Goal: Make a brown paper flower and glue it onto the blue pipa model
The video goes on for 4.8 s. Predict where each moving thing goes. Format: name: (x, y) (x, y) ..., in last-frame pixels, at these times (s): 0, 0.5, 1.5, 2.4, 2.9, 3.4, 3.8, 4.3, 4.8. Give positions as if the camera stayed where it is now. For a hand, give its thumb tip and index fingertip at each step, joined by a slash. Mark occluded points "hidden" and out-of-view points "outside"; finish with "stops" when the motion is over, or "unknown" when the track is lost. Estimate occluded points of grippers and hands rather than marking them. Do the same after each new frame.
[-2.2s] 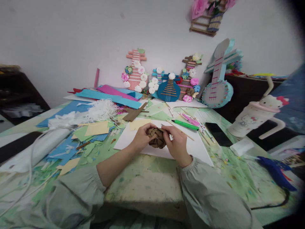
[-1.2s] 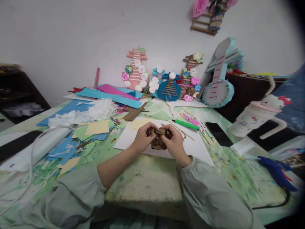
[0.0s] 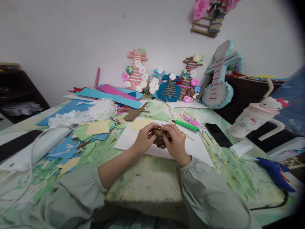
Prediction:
left hand: (158, 134)/(161, 129) (156, 137)/(158, 128) (155, 140)/(160, 132) (159, 135)/(160, 132) (155, 137)/(159, 134) (154, 135)/(160, 132) (152, 133)/(154, 129) (159, 138)/(159, 129) (159, 137)/(158, 134)
right hand: (165, 134)/(160, 130) (165, 134)/(164, 128) (164, 134)/(160, 132) (161, 136)/(160, 130) (165, 136)/(163, 135) (167, 136)/(161, 134) (165, 134)/(163, 127) (166, 136)/(161, 130) (166, 138)/(160, 134)

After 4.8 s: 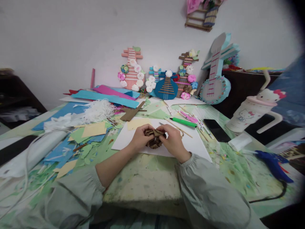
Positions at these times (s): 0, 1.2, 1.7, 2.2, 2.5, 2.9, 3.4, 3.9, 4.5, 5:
left hand: (156, 136)/(155, 132) (153, 133)/(152, 130) (151, 130)/(150, 128) (153, 134)/(154, 123) (155, 133)/(156, 127) (156, 134)/(153, 131) (153, 132)/(150, 132) (152, 132)/(152, 128) stops
right hand: (163, 136)/(157, 133) (163, 130)/(155, 127) (159, 131)/(160, 120) (163, 134)/(159, 123) (162, 133)/(158, 128) (160, 136)/(160, 133) (162, 133)/(161, 135) (163, 132)/(158, 128) (161, 130)/(157, 130) (161, 135)/(156, 129)

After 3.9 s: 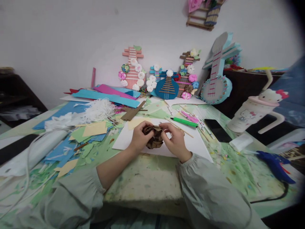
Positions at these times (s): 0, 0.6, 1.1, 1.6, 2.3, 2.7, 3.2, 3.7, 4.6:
left hand: (153, 131)/(153, 128) (154, 133)/(155, 130) (153, 132)/(153, 130) (153, 133)/(154, 132) (155, 133)/(154, 133) (151, 128)/(149, 127) (158, 133)/(155, 126) (157, 137)/(159, 129) (157, 129)/(156, 127)
right hand: (164, 132)/(159, 127) (162, 130)/(158, 129) (162, 135)/(157, 129) (162, 136)/(158, 132) (164, 134)/(159, 134) (160, 134)/(160, 121) (164, 135)/(158, 126) (164, 129)/(160, 130) (160, 132)/(158, 128)

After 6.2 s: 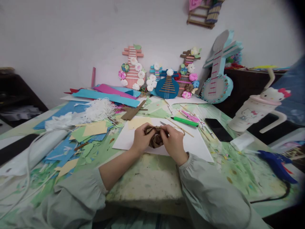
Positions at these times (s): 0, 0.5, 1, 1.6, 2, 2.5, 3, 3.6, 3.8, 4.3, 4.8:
left hand: (156, 130)/(155, 131) (158, 134)/(157, 128) (155, 129)/(151, 125) (156, 134)/(154, 132) (155, 132)/(156, 132) (149, 128)/(149, 126) (157, 132)/(156, 129) (154, 131)/(156, 127) (157, 131)/(158, 126) (157, 131)/(158, 131) (155, 133)/(160, 131)
right hand: (162, 129)/(159, 130) (162, 129)/(159, 129) (160, 131)/(159, 129) (159, 132)/(160, 133) (161, 132)/(159, 134) (162, 130)/(164, 121) (163, 133)/(160, 129) (164, 131)/(160, 128) (164, 130)/(158, 127) (166, 131)/(161, 129) (166, 130)/(157, 130)

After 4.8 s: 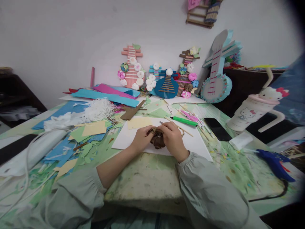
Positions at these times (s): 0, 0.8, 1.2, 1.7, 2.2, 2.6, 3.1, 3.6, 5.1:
brown paper flower: (158, 138) (158, 133) (158, 135) (157, 137) (156, 138) (156, 138) (158, 139) (157, 140) (157, 132)
left hand: (155, 132)/(159, 131) (154, 134)/(154, 125) (152, 138)/(160, 123) (153, 132)/(157, 128) (152, 132)/(155, 130) (152, 132)/(155, 131) (152, 131)/(156, 128) (154, 132)/(157, 130) (154, 132)/(155, 126)
right hand: (165, 130)/(156, 129) (163, 132)/(159, 128) (163, 132)/(157, 128) (164, 131)/(160, 131) (161, 132)/(158, 129) (161, 131)/(156, 128) (162, 130)/(158, 128) (161, 131)/(157, 130) (162, 131)/(160, 124)

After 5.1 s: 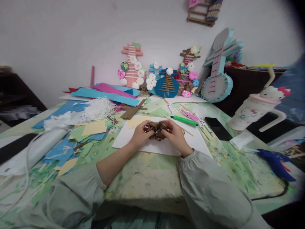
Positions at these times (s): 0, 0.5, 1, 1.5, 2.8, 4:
right hand: (162, 130)/(161, 123) (163, 131)/(159, 128) (163, 132)/(160, 129) (166, 131)/(162, 130) (162, 133)/(159, 122) (162, 125)/(161, 125)

